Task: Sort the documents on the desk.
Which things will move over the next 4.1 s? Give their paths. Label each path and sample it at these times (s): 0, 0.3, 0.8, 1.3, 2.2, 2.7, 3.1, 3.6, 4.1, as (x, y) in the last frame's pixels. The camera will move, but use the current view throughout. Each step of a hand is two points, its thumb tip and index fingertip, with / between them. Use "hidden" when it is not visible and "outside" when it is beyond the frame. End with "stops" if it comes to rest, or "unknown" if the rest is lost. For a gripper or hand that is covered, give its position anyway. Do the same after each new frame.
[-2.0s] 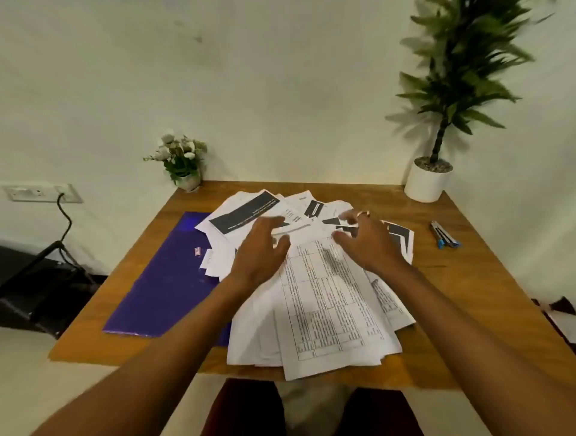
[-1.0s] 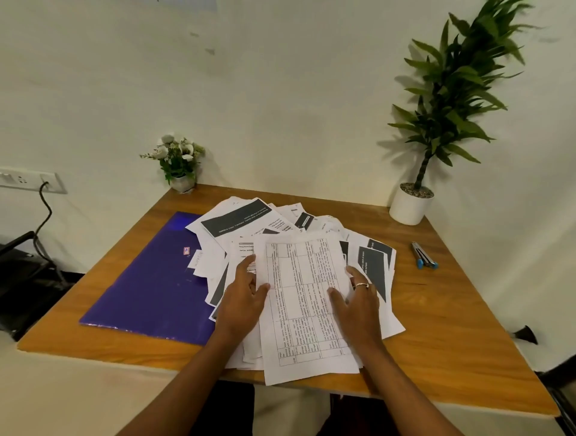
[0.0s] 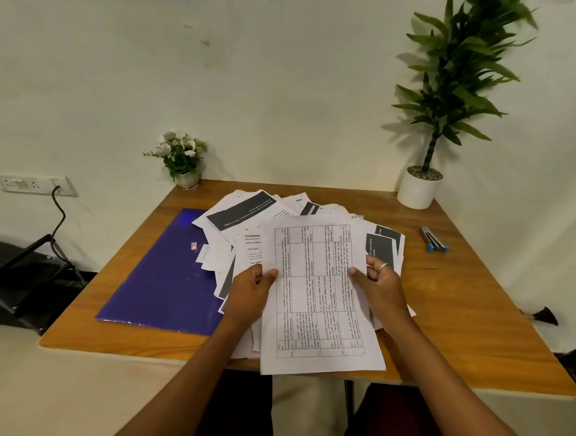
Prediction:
sheet printed with a table: (317, 289) (330, 295) (392, 304) (264, 281) (151, 302) (139, 296) stops
text sheet with thin grey header: (252, 250) (252, 250) (252, 250) (252, 250) (252, 250) (300, 268) (321, 297) (395, 306) (453, 319)
left hand: (276, 269)/(273, 279) (278, 267)/(272, 287) (286, 268)/(283, 282) (228, 259)/(217, 249) (178, 262)/(167, 236) (271, 263)/(251, 246) (286, 274)/(283, 280) (292, 285)/(292, 283) (305, 295)/(291, 279)
right hand: (350, 269)/(355, 260) (364, 267)/(362, 263) (424, 279)/(419, 278) (297, 251)/(291, 249) (309, 281)/(334, 252) (339, 269)/(337, 265) (351, 281)/(352, 270) (420, 276)/(418, 269) (482, 298)/(489, 284)

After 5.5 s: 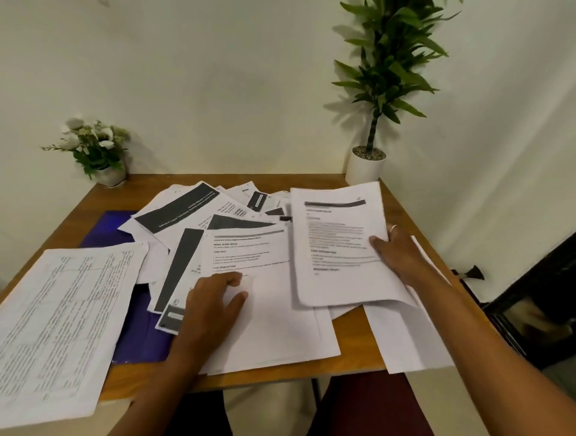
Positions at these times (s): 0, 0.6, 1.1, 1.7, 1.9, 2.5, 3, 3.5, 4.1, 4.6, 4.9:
text sheet with dark header stripe: (342, 245) (366, 217) (366, 215) (368, 220) (368, 220) (368, 220) (368, 220) (368, 220) (368, 220) (359, 201) (364, 206)
text sheet with thin grey header: (261, 292) (261, 292) (261, 292) (261, 292) (261, 292) (307, 280) (375, 320) (357, 318) stops
left hand: (241, 295)/(238, 281) (248, 292)/(244, 292) (245, 290)/(243, 287) (239, 291)/(231, 279) (239, 292)/(233, 279) (233, 281)/(217, 266) (242, 291)/(231, 279) (322, 308)/(304, 283) (319, 308)/(307, 294) stops
right hand: (371, 238)/(371, 231) (386, 211)/(387, 211) (350, 218)/(349, 211) (288, 267)/(300, 249) (280, 271)/(298, 248) (341, 272)/(340, 257) (406, 311)/(414, 280) (383, 311)/(386, 294) (388, 249)/(391, 247) (402, 222)/(400, 212) (403, 228)/(406, 218)

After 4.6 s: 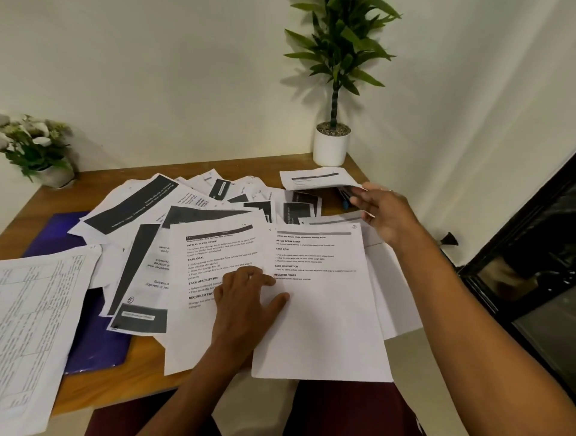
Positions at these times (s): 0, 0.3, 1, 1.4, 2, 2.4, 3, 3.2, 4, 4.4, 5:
text sheet with dark header stripe: (320, 180) (326, 184) (331, 199) (331, 199) (331, 199) (331, 199) (331, 199) hidden hidden hidden hidden
text sheet with thin grey header: (320, 297) (320, 298) (345, 307) (378, 295) (366, 295) stops
text sheet with dark header stripe: (214, 283) (214, 283) (214, 283) (214, 283) (224, 285) (235, 283) (312, 209) (320, 196) (313, 209) stops
dark-banded sheet numbered 2726: hidden hidden hidden hidden hidden (119, 273) (119, 273) (119, 273) (119, 273) (141, 287) (127, 344)
left hand: (285, 294)/(272, 283) (285, 294)/(272, 282) (287, 296)/(275, 276) (326, 282)/(318, 272) (201, 283)/(166, 266) (197, 270)/(197, 260) (221, 272)/(221, 273) (228, 277)/(226, 278) (211, 271)/(211, 268) (174, 284)/(134, 264) (181, 259)/(192, 257)
right hand: (364, 197)/(363, 188) (366, 203)/(369, 193) (388, 263)/(400, 251) (371, 254)/(377, 242) (266, 271)/(274, 250) (271, 266)/(289, 229) (345, 216)/(352, 194) (349, 200)/(355, 183) (247, 251)/(252, 230) (233, 269)/(250, 238) (213, 263)/(197, 223)

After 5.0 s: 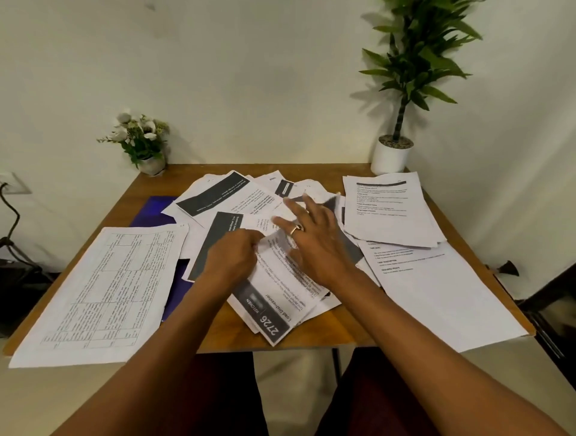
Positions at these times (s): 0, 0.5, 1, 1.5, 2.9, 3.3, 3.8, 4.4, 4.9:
dark-banded sheet numbered 2726: (284, 274) (300, 227) (258, 251) (286, 268) (290, 255) (300, 262) (329, 258) (314, 247) (163, 192)
left hand: (258, 243)/(266, 243) (245, 232)/(220, 228) (237, 252)/(233, 230) (253, 233)/(261, 232) (250, 229)/(256, 229) (243, 227)/(253, 233) (259, 244)/(245, 225) (272, 212)/(276, 224) (159, 212)/(163, 195)
right hand: (284, 250)/(276, 213) (321, 194)/(325, 201) (302, 243)/(302, 232) (323, 255)/(325, 242) (329, 240)/(330, 236) (334, 248)/(346, 230) (365, 248)/(373, 235) (352, 236)/(354, 228) (266, 244)/(272, 228)

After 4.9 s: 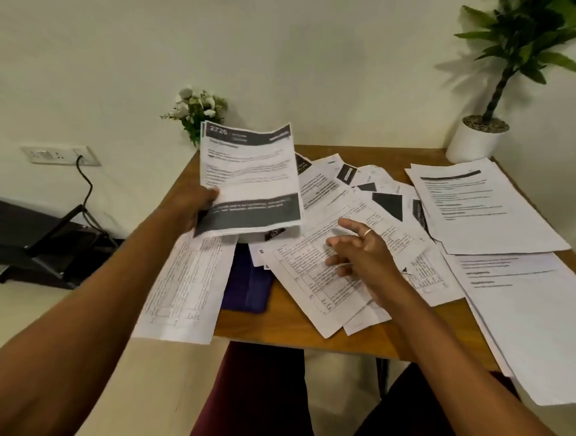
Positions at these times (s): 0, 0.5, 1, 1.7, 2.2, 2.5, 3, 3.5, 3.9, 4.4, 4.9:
sheet printed with a table: (187, 283) (187, 283) (184, 268) (164, 295) (144, 314) (249, 320) hidden hidden hidden hidden hidden
dark-banded sheet numbered 2726: (248, 180) (226, 169) (219, 189) stops
sheet printed with a table: (337, 261) (337, 261) (337, 261) (341, 257) (322, 219) (270, 248) (269, 285) (184, 283) (174, 291) (170, 283) (170, 283)
dark-banded sheet numbered 2721: (315, 189) (315, 189) (315, 189) (315, 189) (315, 189) (315, 189) (315, 189) (315, 189) (312, 206) (314, 202) (345, 221)
left hand: (220, 194)/(224, 177) (199, 186)/(199, 180) (183, 235)/(158, 232) (148, 264)/(139, 276) (130, 256)/(138, 269) (223, 273)/(230, 280) (241, 270)/(239, 267) (152, 270)/(143, 269) (243, 261)/(230, 238) (263, 251)/(252, 241) (232, 201)/(278, 216)
right hand: (332, 238)/(338, 220) (344, 259)/(339, 253) (332, 261)/(334, 256) (287, 285)/(294, 275) (348, 222)/(348, 209) (298, 278)/(292, 264) (271, 344)/(266, 327) (329, 271)/(329, 256) (306, 250)/(317, 228) (350, 207)/(349, 198) (430, 174)/(412, 176)

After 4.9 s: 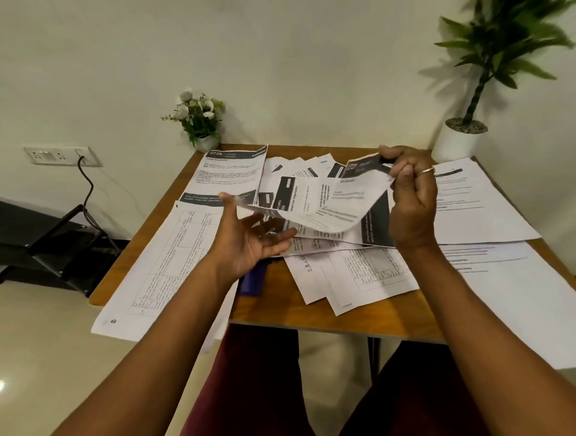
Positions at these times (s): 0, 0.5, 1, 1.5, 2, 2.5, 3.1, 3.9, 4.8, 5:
dark-banded sheet numbered 2721: (328, 202) (316, 238) (313, 201) (245, 171) (232, 176) (233, 172) (233, 173) (233, 173) hidden hidden
dark-banded sheet numbered 2939: (320, 200) (320, 200) (320, 200) (320, 200) (320, 200) (297, 183) (319, 186) (261, 165) (227, 173) (227, 176)
left hand: (230, 192)/(272, 207) (273, 235)/(276, 213) (257, 213)/(255, 210) (196, 155)/(191, 175) (214, 180)/(202, 182) (224, 174)/(217, 169) (287, 222)/(280, 204) (231, 175)/(233, 173) (244, 190)/(240, 189) (258, 198)/(261, 202)
right hand: (405, 164)/(389, 166) (351, 199)/(383, 186) (333, 215)/(342, 197) (270, 180)/(276, 167) (247, 175)/(261, 164) (304, 193)/(316, 176) (327, 178)/(330, 182) (291, 163)/(305, 155) (283, 181)/(283, 172) (298, 206)/(303, 188)

